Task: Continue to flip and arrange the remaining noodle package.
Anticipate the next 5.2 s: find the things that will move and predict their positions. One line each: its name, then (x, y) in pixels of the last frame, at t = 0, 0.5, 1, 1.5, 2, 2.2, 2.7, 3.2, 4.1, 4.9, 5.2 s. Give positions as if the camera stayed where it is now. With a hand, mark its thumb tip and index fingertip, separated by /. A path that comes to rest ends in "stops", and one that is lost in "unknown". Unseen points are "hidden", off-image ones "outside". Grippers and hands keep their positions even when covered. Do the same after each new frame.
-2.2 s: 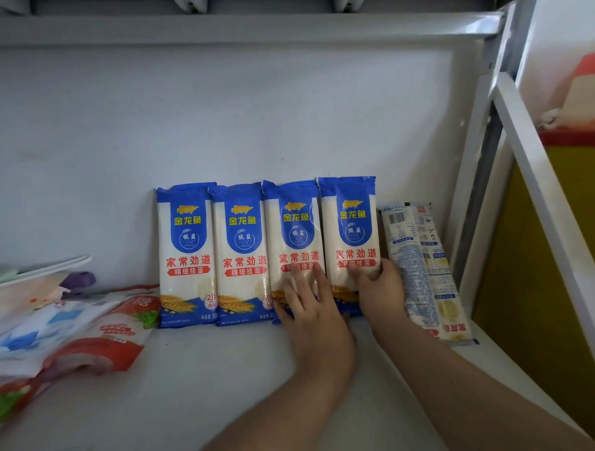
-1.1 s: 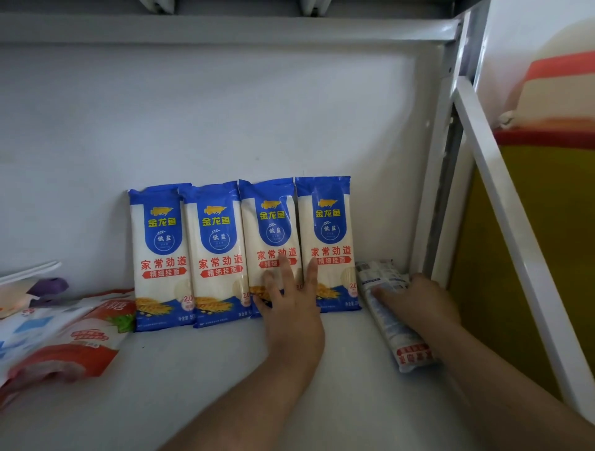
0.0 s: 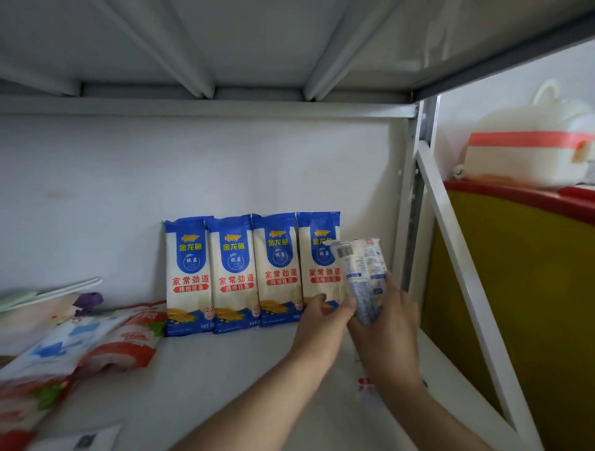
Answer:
blue and white noodle package: (372, 312) (323, 317) (296, 312) (296, 323) (284, 320) (262, 303) (287, 290) (301, 286) (280, 339) (295, 324) (297, 318)
left hand: (357, 297)/(347, 297) (343, 309)/(336, 300) (292, 281)/(311, 296) (259, 255)/(265, 269) (288, 282)/(275, 284) (262, 264)/(255, 273) (271, 286)/(262, 278) (237, 267)/(237, 273) (253, 224)/(262, 254) (293, 332)/(285, 310) (293, 317)/(283, 298)
right hand: (346, 309)/(386, 273) (308, 338)/(344, 284) (273, 337)/(282, 302) (284, 327)/(297, 302) (272, 342)/(288, 319) (295, 335)/(305, 361) (319, 300)/(301, 292) (317, 266)/(311, 263) (315, 240)/(302, 251) (325, 229)/(318, 233) (307, 321)/(303, 310)

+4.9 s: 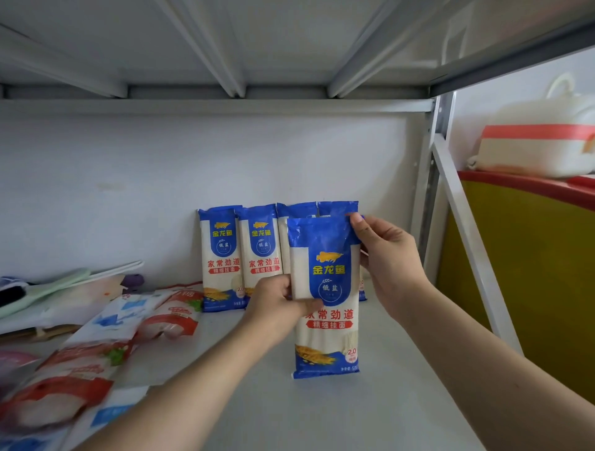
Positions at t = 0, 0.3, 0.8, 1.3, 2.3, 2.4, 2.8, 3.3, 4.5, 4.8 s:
blue and white noodle package: (325, 297) (327, 292) (339, 284) (364, 278) (382, 251) (382, 253) (380, 249) stops
left hand: (324, 303)/(317, 285) (324, 290)/(314, 275) (341, 321)/(329, 297) (366, 311)/(355, 288) (385, 296)/(376, 267) (385, 298)/(377, 271) (384, 294)/(373, 268) (381, 297)/(373, 270) (295, 292)/(294, 253) (288, 290)/(294, 254)
right hand: (352, 215)/(345, 218) (337, 293)/(332, 286) (349, 279)/(348, 276) (373, 284)/(374, 280) (385, 251)/(388, 251) (385, 253)/(388, 254) (383, 250)/(386, 249) (381, 253)/(386, 254) (317, 294)/(317, 288) (315, 291)/(315, 289)

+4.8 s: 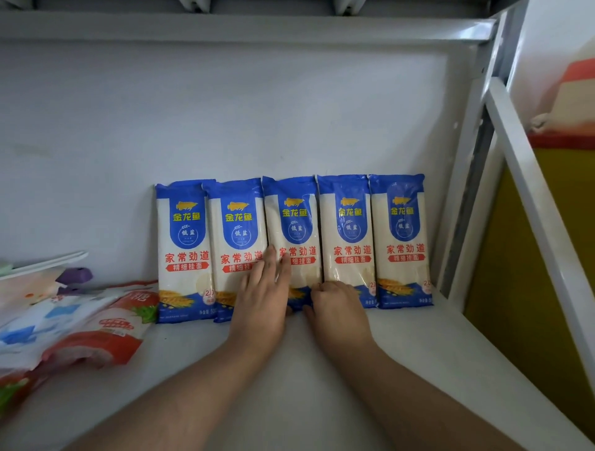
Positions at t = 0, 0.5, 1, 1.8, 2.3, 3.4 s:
left hand: (275, 296)/(284, 247) (253, 278)/(218, 233) (233, 286)/(218, 229) (210, 261)/(178, 225) (195, 257)/(183, 243) (232, 234)/(224, 204)
right hand: (311, 298)/(312, 294) (308, 301)/(311, 295) (307, 305)/(312, 297) (309, 309)/(314, 300) (307, 308)/(313, 299) (309, 319)/(315, 306)

